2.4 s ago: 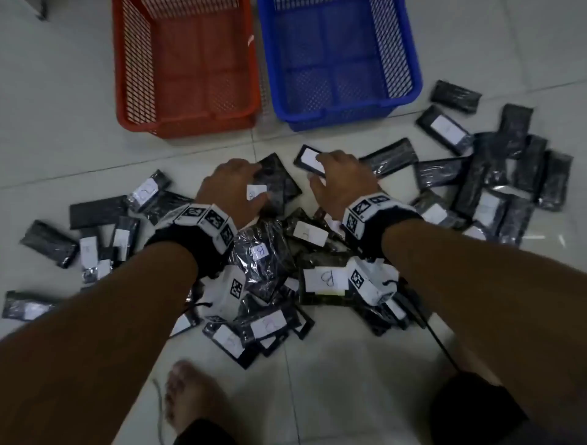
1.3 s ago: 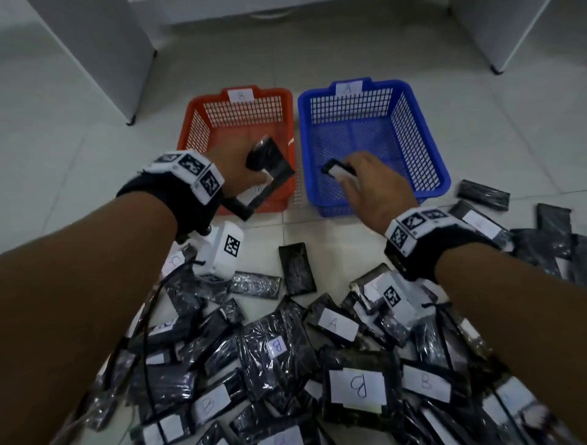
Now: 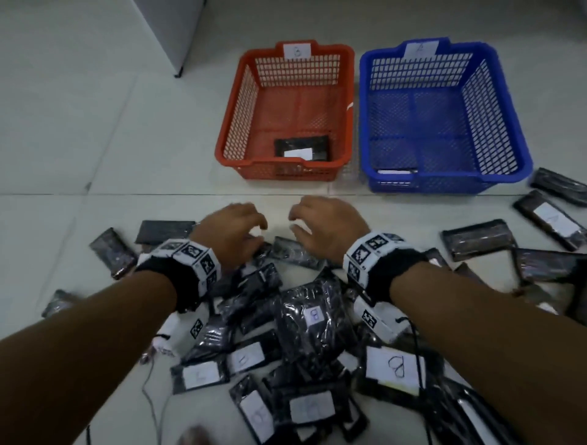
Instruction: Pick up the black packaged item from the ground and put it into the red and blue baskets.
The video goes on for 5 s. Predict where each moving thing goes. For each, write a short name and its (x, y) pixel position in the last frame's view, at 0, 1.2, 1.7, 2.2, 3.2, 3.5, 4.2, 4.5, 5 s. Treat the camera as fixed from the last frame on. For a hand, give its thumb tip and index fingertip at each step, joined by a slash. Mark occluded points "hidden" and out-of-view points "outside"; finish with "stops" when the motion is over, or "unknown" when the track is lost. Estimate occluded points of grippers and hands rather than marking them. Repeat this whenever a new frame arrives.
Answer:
black packet with tiny B label: (295, 252) (300, 201) (329, 116) (315, 124) (305, 124) stops
small packet with yellowish A label: hidden (346, 213) (401, 143) (380, 166) (389, 161) stops
large black packet with tiny B label: (312, 318) (312, 318) (312, 318) (312, 318) (315, 325) (311, 320) (312, 131) (316, 124) (305, 145)
black packet with white A label: (376, 302) (376, 302) (376, 302) (376, 302) (365, 300) (366, 288) (403, 143) (393, 163) (405, 165)
left hand: (260, 240)/(262, 228) (311, 182)/(311, 201) (337, 128)/(325, 124) (311, 124)/(316, 110) (307, 332)/(313, 275) (310, 330)/(309, 278) (327, 125)/(322, 105) (326, 118)/(328, 100) (359, 183)/(360, 177)
right hand: (292, 224)/(291, 216) (334, 217)/(349, 212) (394, 148)/(396, 139) (382, 164)/(378, 159) (364, 309)/(370, 280) (368, 301)/(373, 285) (403, 142)/(403, 130) (402, 159)/(394, 149) (417, 180)/(409, 175)

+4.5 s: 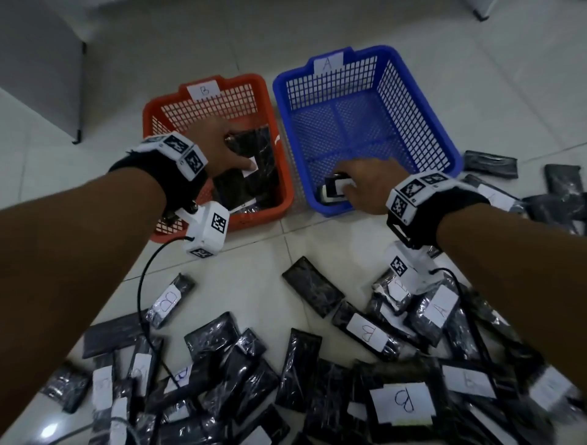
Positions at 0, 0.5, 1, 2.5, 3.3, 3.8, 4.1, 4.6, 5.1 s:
large black packet with tiny B label: (248, 167) (244, 188) stops
black packet with white A label: (338, 186) (350, 186) stops
flat black wrapped packet: (312, 285) (312, 285) (331, 295) (222, 179) (364, 168) (341, 156) stops
black packet with white B label: (393, 290) (393, 290) (394, 291) (252, 192) (252, 192) (252, 192) (252, 192) (252, 192) hidden
large black packet with big B label: (402, 402) (402, 402) (402, 402) (402, 402) (402, 402) (408, 399) (409, 376) (315, 243) (249, 175)
black packet with white A label: (437, 307) (437, 307) (437, 307) (437, 307) (437, 307) (431, 327) (444, 325) (369, 188) (333, 176)
left hand: (256, 165)/(253, 142) (311, 229)/(311, 220) (322, 310)/(334, 282) (228, 184)/(222, 190) (385, 178)/(378, 158) (431, 426)/(393, 363) (418, 391)/(400, 351) (321, 243)/(302, 222) (254, 169)/(242, 143)
right hand: (345, 185)/(334, 175) (367, 212)/(357, 205) (398, 296)/(378, 271) (270, 172)/(261, 150) (444, 171)/(453, 175) (456, 340)/(422, 313) (458, 332)/(445, 312) (374, 196)/(361, 178) (342, 177)/(325, 164)

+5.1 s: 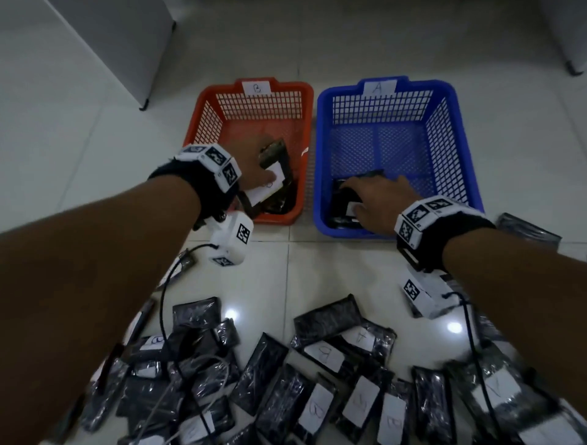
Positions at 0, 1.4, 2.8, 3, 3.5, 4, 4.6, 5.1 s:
large black packet with big B label: (268, 179) (223, 189) stops
black packet with white A label: (347, 202) (373, 201) hidden hidden hidden hidden hidden hidden
black packet with small B label: (327, 319) (337, 314) (286, 175) (277, 180) (257, 198) stops
black packet with white A label: (367, 339) (358, 335) (368, 194) (350, 196) (370, 198) stops
glossy black packet with A label: (438, 301) (438, 301) (438, 301) (438, 301) (438, 301) (480, 294) (451, 288) (412, 268)
black packet with white A label: (510, 266) (510, 266) hidden hidden hidden (505, 263) (477, 266) (483, 228)
left hand: (274, 175)/(271, 148) (339, 341)/(338, 307) (284, 186)/(282, 162) (271, 184)/(269, 170) (367, 180)/(359, 166) (486, 303)/(483, 272) (448, 313)/(449, 278) (462, 243)/(462, 265)
right hand: (356, 205)/(344, 187) (361, 332)/(364, 314) (378, 211)/(377, 192) (361, 205)/(354, 191) (420, 202)/(416, 178) (550, 288)/(551, 269) (515, 289)/(511, 274) (499, 246)/(515, 246)

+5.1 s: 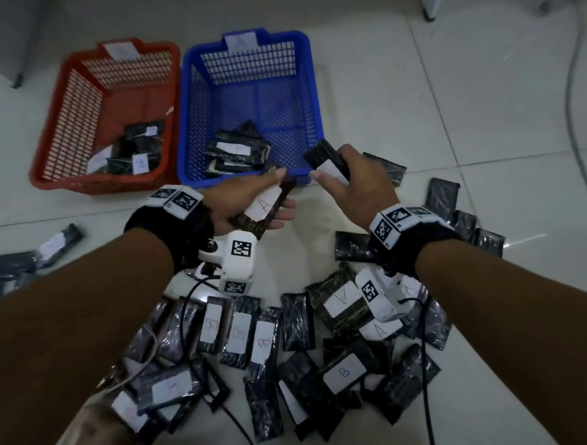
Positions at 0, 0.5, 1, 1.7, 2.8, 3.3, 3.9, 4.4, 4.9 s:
glossy black packet with A label: (264, 206) (237, 133) (261, 122) stops
black packet with white A label: (327, 162) (269, 140) (282, 160) stops
glossy black packet with white label: (387, 169) (387, 169) (387, 169) (388, 171) (290, 137) (230, 150) (218, 156) stops
glossy black packet with white label: (441, 198) (441, 198) (441, 198) (439, 186) (353, 144) (257, 151) (249, 134) stops
slim black packet with white label: (463, 224) hidden hidden hidden hidden hidden hidden (474, 246) (492, 243)
glossy black packet with A label: (489, 242) (489, 242) (489, 242) (489, 242) (489, 242) (489, 242) (489, 242) (500, 256) (536, 259)
left hand: (285, 172)/(294, 193) (242, 144)/(233, 136) (245, 120)/(246, 104) (376, 185)/(391, 156) (307, 112)/(299, 141) (220, 152)/(228, 133) (389, 217)/(389, 202) (483, 247)/(463, 235) (489, 256)/(476, 236)
right hand: (314, 171)/(335, 171) (269, 143)/(274, 136) (279, 143)/(278, 121) (428, 191)/(449, 186) (336, 144)/(347, 144) (261, 155)/(251, 144) (430, 209)/(432, 197) (485, 278)/(510, 259) (529, 268)/(526, 271)

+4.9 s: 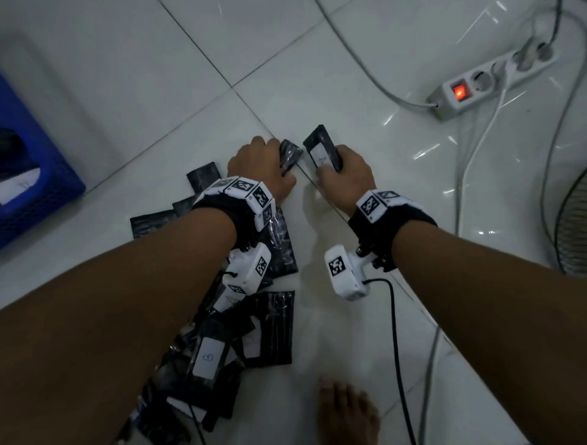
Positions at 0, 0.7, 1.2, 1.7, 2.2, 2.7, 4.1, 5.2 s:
slim black packet with white label: (289, 156) (50, 177) outside outside outside stops
glossy black packet with A label: (322, 152) (104, 137) outside outside outside stops
glossy black packet with white label: (152, 224) (152, 224) (152, 224) (152, 224) (163, 225) (174, 226) outside outside
long black packet with B label: (207, 229) (207, 229) (207, 229) (207, 229) (207, 229) (187, 204) outside outside
left hand: (291, 170)/(276, 156) (48, 155)/(60, 167) outside outside (173, 242)/(175, 206) (175, 246)/(148, 204) outside outside
right hand: (320, 164)/(321, 168) (94, 151)/(128, 147) outside outside (216, 202)/(224, 179) (193, 233)/(188, 197) outside outside

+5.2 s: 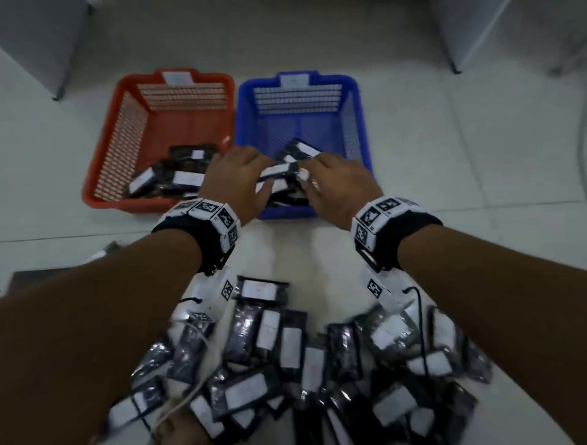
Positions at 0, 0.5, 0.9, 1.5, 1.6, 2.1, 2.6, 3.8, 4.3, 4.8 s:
glossy black packet with A label: (553, 296) (553, 296) (526, 286) (455, 261) (440, 251) (301, 180) (292, 170) (283, 169) (283, 169) hidden
glossy black packet with A label: (477, 360) (477, 360) (485, 321) (474, 275) (456, 265) (339, 193) (319, 167) (342, 182) (342, 182) hidden
wide dark packet with A label: (389, 331) (389, 331) (389, 331) (389, 331) (389, 331) (389, 331) (389, 331) (390, 312) (229, 233) (116, 196)
black packet with red B label: (444, 330) (444, 330) (444, 330) (444, 330) (444, 330) (444, 330) (444, 330) (419, 294) (283, 208) (166, 182)
left hand: (270, 185)/(269, 171) (459, 286)/(450, 255) (464, 286)/(451, 254) (423, 244)/(421, 244) (417, 232)/(411, 236) (304, 191)/(291, 174) (291, 180)/(287, 163) (402, 328)/(382, 299) (243, 242)/(230, 211) (131, 202)/(113, 188)
right hand: (305, 186)/(303, 170) (492, 301)/(490, 272) (482, 337)/(495, 305) (467, 250)/(459, 258) (454, 235)/(441, 250) (335, 199)/(336, 189) (327, 177)/(318, 155) (427, 309)/(429, 295) (289, 220)/(288, 193) (174, 183)/(162, 171)

